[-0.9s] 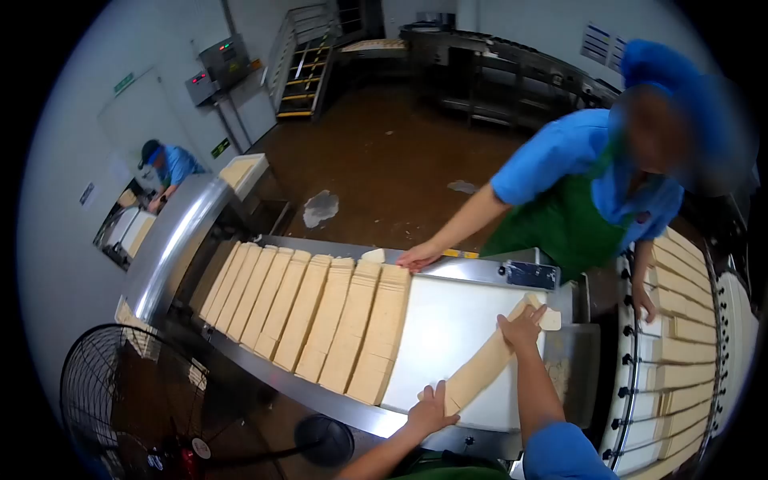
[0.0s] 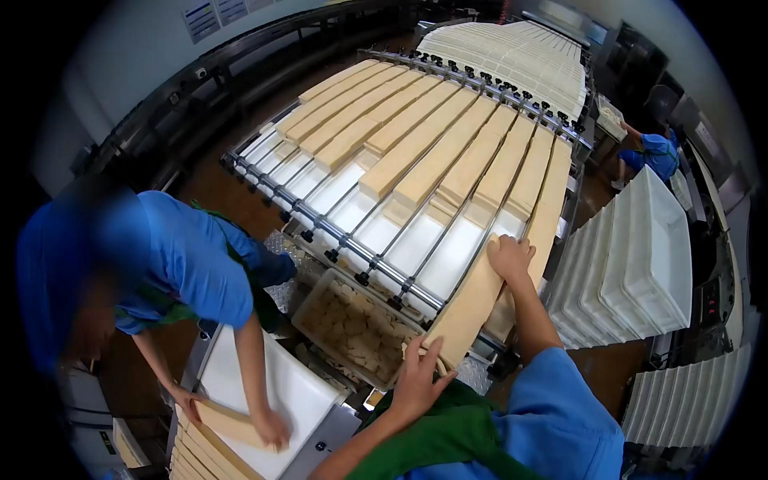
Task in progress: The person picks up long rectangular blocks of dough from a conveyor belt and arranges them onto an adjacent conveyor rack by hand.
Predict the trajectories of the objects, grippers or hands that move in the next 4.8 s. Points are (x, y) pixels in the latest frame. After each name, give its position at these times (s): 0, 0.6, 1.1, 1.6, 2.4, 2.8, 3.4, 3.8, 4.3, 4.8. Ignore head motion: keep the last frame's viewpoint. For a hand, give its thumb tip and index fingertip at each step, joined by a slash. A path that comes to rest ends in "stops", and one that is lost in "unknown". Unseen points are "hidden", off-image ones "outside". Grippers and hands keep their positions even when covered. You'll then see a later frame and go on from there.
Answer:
long rectangular dough block: (467, 307) (495, 257) (497, 243) stops
long rectangular dough block: (221, 454) (221, 454) (221, 454) (221, 454) (227, 439) (232, 440) (275, 388) (390, 316) (444, 270) (458, 238)
small dough piece: (420, 355) (449, 310) hidden hidden hidden hidden hidden hidden hidden hidden
small dough piece: hidden hidden hidden hidden hidden hidden hidden hidden (405, 324) (429, 285)
left hand: (453, 375)/(438, 340) (446, 320)/(445, 288) (329, 378)/(317, 371) (277, 442)/(272, 440) (271, 468)/(253, 478) (271, 469)/(252, 476) (288, 429)/(258, 425) (366, 376)/(330, 346) (421, 331)/(399, 298) (427, 296)/(423, 268)
right hand: (491, 244)/(502, 245) (486, 233)/(508, 217) (422, 254)/(438, 227) (331, 333)/(326, 334) (214, 420)/(204, 401) (197, 424)/(188, 404) (259, 344)/(273, 315) (426, 247)/(452, 240) (467, 213)/(478, 213) (443, 242)/(456, 218)

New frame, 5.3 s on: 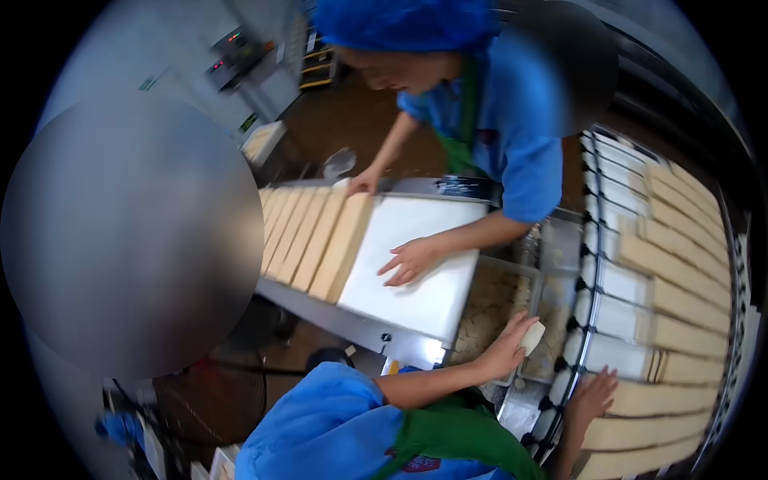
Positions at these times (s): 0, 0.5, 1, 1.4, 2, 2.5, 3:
long rectangular dough block: (318, 240) (318, 240) (341, 245) (346, 242) (373, 252) (471, 285) (587, 348)
left hand: (521, 347)/(535, 316) (275, 244)/(264, 239) (320, 295)/(301, 281) (327, 285)/(306, 273) (339, 291)/(326, 272) (410, 302)/(406, 269) (546, 353)/(571, 319)
right hand: (585, 381)/(608, 368) (517, 332)/(537, 307) (374, 279)/(377, 263) (340, 218)/(354, 200) (369, 207)/(394, 190) (510, 266)/(546, 275) (642, 350)/(642, 364)

